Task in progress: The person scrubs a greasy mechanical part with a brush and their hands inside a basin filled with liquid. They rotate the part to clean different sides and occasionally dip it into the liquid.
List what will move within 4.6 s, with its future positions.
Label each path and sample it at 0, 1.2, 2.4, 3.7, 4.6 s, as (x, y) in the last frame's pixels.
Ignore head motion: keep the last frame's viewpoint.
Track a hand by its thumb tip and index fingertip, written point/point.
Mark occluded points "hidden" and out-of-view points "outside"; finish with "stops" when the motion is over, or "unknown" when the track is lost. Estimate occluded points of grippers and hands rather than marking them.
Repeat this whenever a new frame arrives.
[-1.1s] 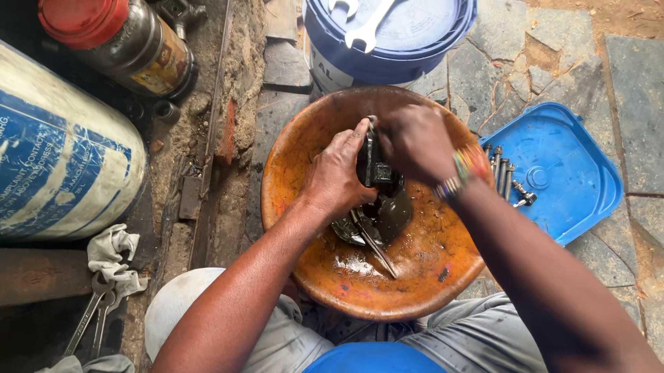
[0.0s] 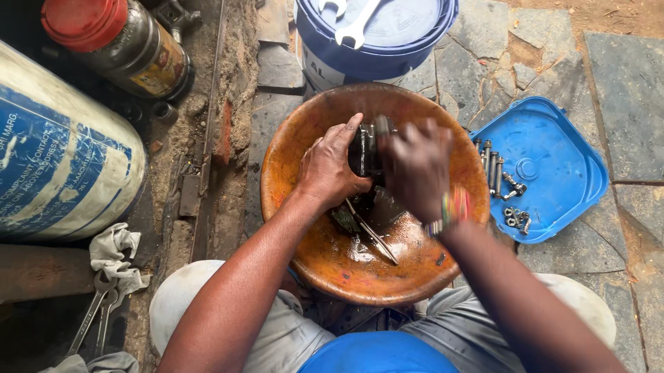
black greasy mechanical part with stud: (368, 151) (382, 149) (381, 150) (374, 146) (379, 140)
small dirty scrubbing rag: (382, 128) hidden (392, 191) hidden (380, 160)
left hand: (365, 185)/(357, 114) (361, 190)/(369, 114) (381, 180)/(367, 116) (380, 185)/(370, 115) (379, 181)/(373, 115)
right hand: (382, 157)/(384, 149) (376, 200)/(371, 184) (394, 201)/(395, 187) (387, 149)/(382, 133) (382, 176)/(377, 163)

